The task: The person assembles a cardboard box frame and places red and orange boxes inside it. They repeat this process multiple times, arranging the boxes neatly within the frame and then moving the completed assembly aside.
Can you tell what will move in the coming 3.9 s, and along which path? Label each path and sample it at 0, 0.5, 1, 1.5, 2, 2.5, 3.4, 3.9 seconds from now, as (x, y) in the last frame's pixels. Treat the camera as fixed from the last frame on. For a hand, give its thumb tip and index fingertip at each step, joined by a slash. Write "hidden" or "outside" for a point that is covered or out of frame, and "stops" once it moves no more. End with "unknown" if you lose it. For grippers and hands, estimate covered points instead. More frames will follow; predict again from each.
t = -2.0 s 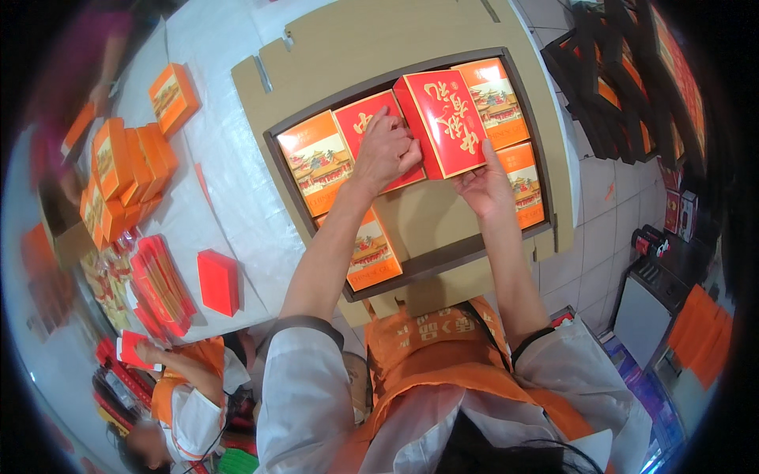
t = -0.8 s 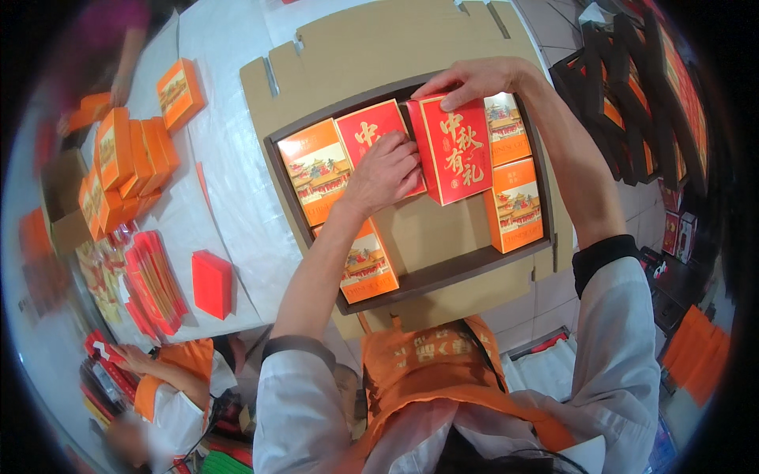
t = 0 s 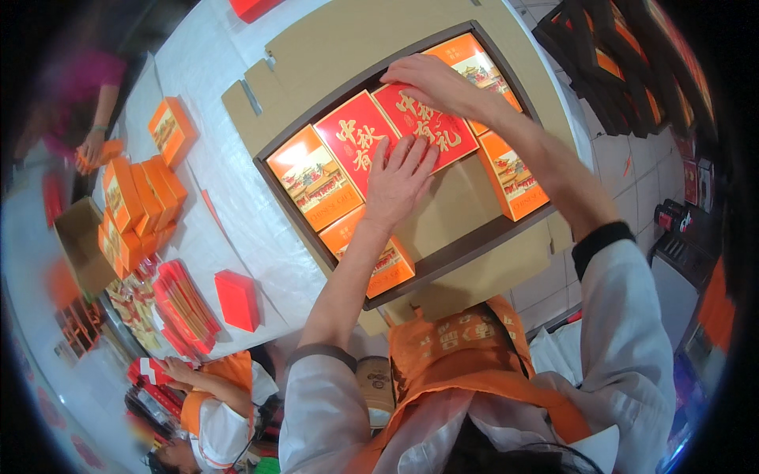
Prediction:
red box with gold characters: (427, 123) (418, 110) stops
red box with gold characters: (236, 300) (236, 300) (236, 300) (237, 291) (227, 304) (231, 304) (448, 254) (462, 215)
left hand: (430, 179)/(432, 149) (426, 165)/(424, 130) (394, 181)/(383, 148) (263, 303)/(222, 290) (261, 310)/(218, 296) (268, 310)/(223, 292) (424, 260)/(439, 233) (450, 217)/(430, 190)
right hand: (408, 91)/(389, 76) (395, 67)/(395, 53) (420, 51)/(416, 34) (235, 231)/(239, 214) (214, 283)/(212, 272) (216, 295)/(213, 266) (472, 214)/(467, 185) (489, 198)/(492, 160)

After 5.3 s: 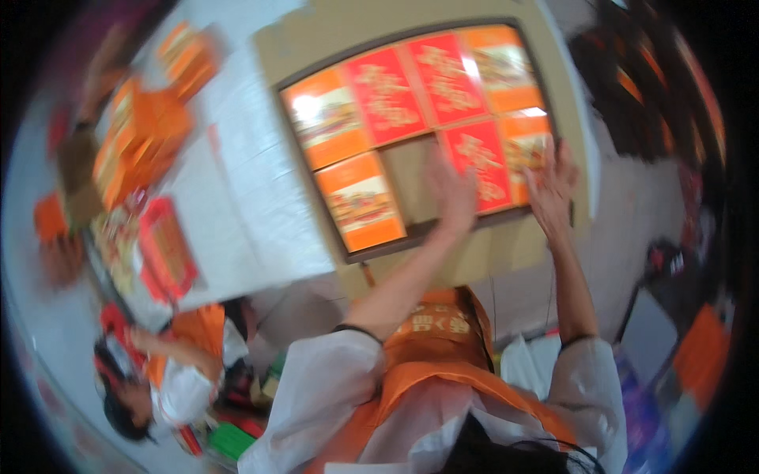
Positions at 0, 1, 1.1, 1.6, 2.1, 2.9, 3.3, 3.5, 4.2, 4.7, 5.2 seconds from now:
red box with gold characters: outside outside outside outside outside outside (377, 139) (357, 310) (422, 169) (419, 175) hidden
left hand: (468, 168)/(439, 141) (210, 287)/(194, 281) (195, 288)/(178, 285) (167, 303)/(162, 299) (258, 190)/(244, 171) (280, 123)/(259, 107) (252, 141)/(247, 108) (320, 272)/(338, 250) (410, 177)/(404, 162) (407, 178)/(379, 163) (359, 190)/(316, 173)
right hand: (528, 168)/(552, 140) (399, 118)/(414, 84) (327, 151)/(333, 114) (275, 227)/(274, 197) (272, 194)/(250, 160) outside (371, 69)/(348, 99) (397, 274)/(363, 268) (461, 194)/(451, 197) (449, 210)/(463, 176) (544, 148)/(566, 134)

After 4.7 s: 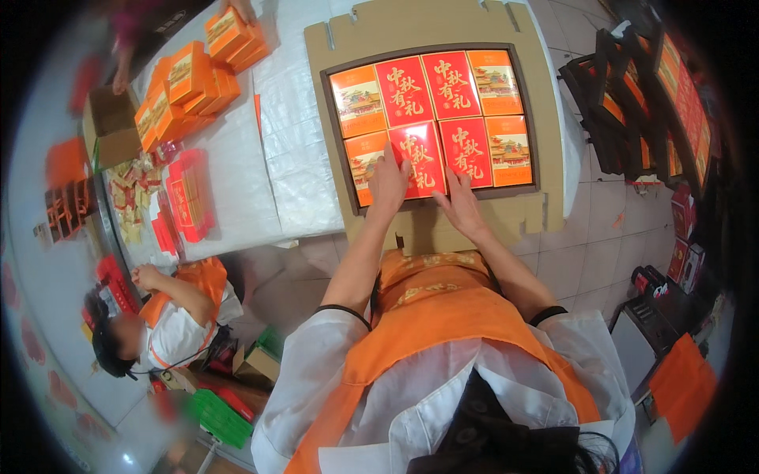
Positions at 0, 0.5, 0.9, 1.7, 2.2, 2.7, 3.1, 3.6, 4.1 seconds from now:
red box with gold characters: (417, 160) outside stops
dark brown cardboard frame tray: (432, 122) (429, 121) (429, 126) (554, 31) (586, 16) (592, 23) (590, 18) (600, 8) outside
left hand: (408, 160)/(388, 147) (370, 164)/(339, 148) (344, 174)/(334, 165) outside (576, 46)/(580, 27) (573, 31)/(561, 26) (571, 27)/(551, 20) (568, 25)/(553, 23) (581, 16)/(567, 11)
right hand: (437, 188)/(450, 164) (517, 149)/(537, 140) (515, 158)/(514, 152) (586, 164)/(596, 162) (576, 92)/(579, 99) (639, 208)/(634, 205) unknown

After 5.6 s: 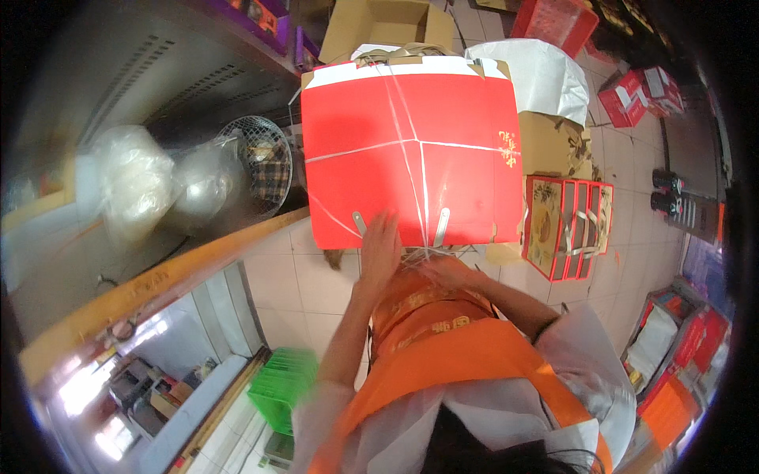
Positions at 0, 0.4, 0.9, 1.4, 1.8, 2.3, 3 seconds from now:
pale plastic string: (406, 166) (372, 196) (251, 188) (138, 165) hidden hidden hidden
left hand: (395, 235)/(395, 215) (388, 182)/(394, 175) (240, 170)/(240, 155) (89, 165)/(75, 142) (382, 309)/(391, 297) (397, 254)/(403, 246) (423, 250)/(426, 245)
right hand: (429, 275)/(431, 272) (525, 366)/(525, 366) (462, 301)/(466, 284) (444, 252)/(444, 245) (390, 331)/(384, 319) (415, 245)/(415, 254) (443, 248)/(439, 250)

